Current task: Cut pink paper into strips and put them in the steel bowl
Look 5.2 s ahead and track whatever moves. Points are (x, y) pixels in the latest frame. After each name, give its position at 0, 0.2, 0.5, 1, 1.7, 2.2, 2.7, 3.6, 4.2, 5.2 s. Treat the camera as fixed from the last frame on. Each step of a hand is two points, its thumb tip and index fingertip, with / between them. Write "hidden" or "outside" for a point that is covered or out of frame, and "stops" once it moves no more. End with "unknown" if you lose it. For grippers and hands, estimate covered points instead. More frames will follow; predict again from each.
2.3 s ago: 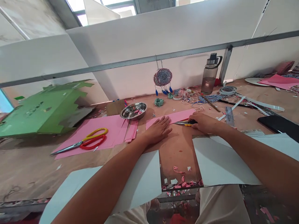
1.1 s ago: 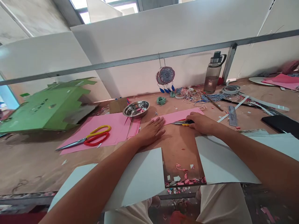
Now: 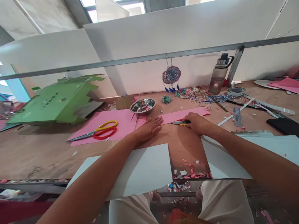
yellow and black utility knife: (182, 123) (179, 123) (174, 126) (171, 126) (179, 137) stops
long folded pink paper: (180, 115) (180, 115) (184, 116) (187, 117) (180, 119) (180, 118) (183, 117) stops
narrow pink paper strip: hidden hidden hidden hidden hidden hidden (172, 119) (141, 102) (142, 116) (139, 126)
left hand: (161, 127)/(164, 120) (161, 126)/(164, 120) (160, 125)/(163, 121) (160, 124)/(164, 121) (164, 125)/(165, 122) (173, 130)/(176, 126) (171, 120)/(171, 114) (139, 111)/(140, 115) (138, 120)/(139, 123) (139, 117)/(140, 119)
right hand: (187, 126)/(184, 123) (185, 126)/(181, 123) (180, 127)/(177, 124) (176, 128)/(174, 126) (190, 121)/(189, 118) (191, 122)/(188, 120) (189, 116)/(185, 117) (175, 106)/(174, 107) unknown

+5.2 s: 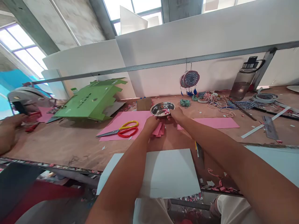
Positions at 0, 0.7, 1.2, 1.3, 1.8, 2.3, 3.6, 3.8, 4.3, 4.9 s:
long folded pink paper: (209, 123) (209, 123) (201, 122) stops
left hand: (159, 119)/(158, 121) (187, 130)/(189, 126) (187, 128)/(187, 127) (189, 130)/(188, 127) (186, 127)/(188, 128) (184, 125)/(182, 128) (183, 126)/(179, 128) (183, 126)/(179, 128) (183, 126)/(178, 129) (180, 127)/(177, 129)
right hand: (168, 110)/(169, 111) (203, 138)/(193, 140) (208, 126)/(206, 127) (208, 126)/(207, 128) (208, 125)/(207, 126) (212, 122)/(213, 125) (211, 123)/(215, 124) (211, 123)/(216, 123) (211, 123)/(216, 123) (216, 123)/(222, 123)

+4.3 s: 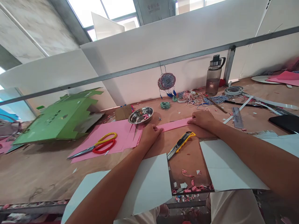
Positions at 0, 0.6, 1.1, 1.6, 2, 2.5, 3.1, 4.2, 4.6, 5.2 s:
long folded pink paper: (175, 124) (175, 124) (176, 124) (180, 123) (178, 122) (178, 122) (181, 122) (182, 122) (182, 122) (180, 121)
left hand: (162, 129)/(158, 133) (159, 131)/(156, 134) (157, 131)/(156, 131) (165, 133)/(174, 130) (171, 132)/(179, 131) (170, 133)/(178, 129) (173, 135)/(179, 129) (180, 134)/(185, 128) (183, 134)/(186, 129) (183, 133)/(188, 130)
right hand: (188, 122)/(195, 121) (194, 121)/(200, 119) (198, 119)/(199, 118) (202, 117)/(194, 115) (187, 132)/(182, 132) (191, 136)/(183, 133) (197, 120)/(195, 116) (201, 119)/(206, 120) (204, 119)/(205, 118) unknown

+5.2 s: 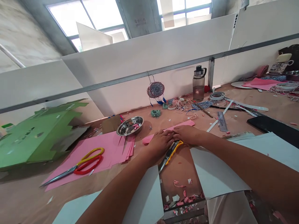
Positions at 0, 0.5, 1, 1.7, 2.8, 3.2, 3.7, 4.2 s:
long folded pink paper: (170, 129) (171, 129) (173, 129) (173, 131) (165, 133) (166, 133) (169, 130) (169, 132)
left hand: (174, 141)/(179, 137) (174, 141)/(176, 135) (175, 142)/(176, 134) (165, 135)/(167, 132) (155, 154)/(152, 142) (159, 141)/(157, 136) (171, 144)/(170, 134) (162, 146)/(162, 137)

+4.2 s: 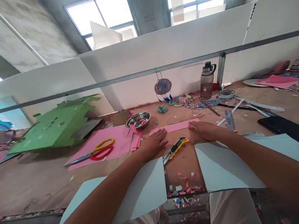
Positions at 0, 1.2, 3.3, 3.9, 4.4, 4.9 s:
yellow and black utility knife: (176, 149) (176, 149) (206, 114) (210, 118) (208, 120) (206, 121)
long folded pink paper: (174, 128) (172, 128) (178, 126) (174, 129) (169, 129) (168, 129)
left hand: (167, 141)/(167, 132) (169, 140)/(169, 134) (186, 138)/(182, 128) stops
right hand: (195, 133)/(186, 129) (181, 133)/(176, 132) (213, 117)/(209, 112) (220, 120)/(214, 116) unknown

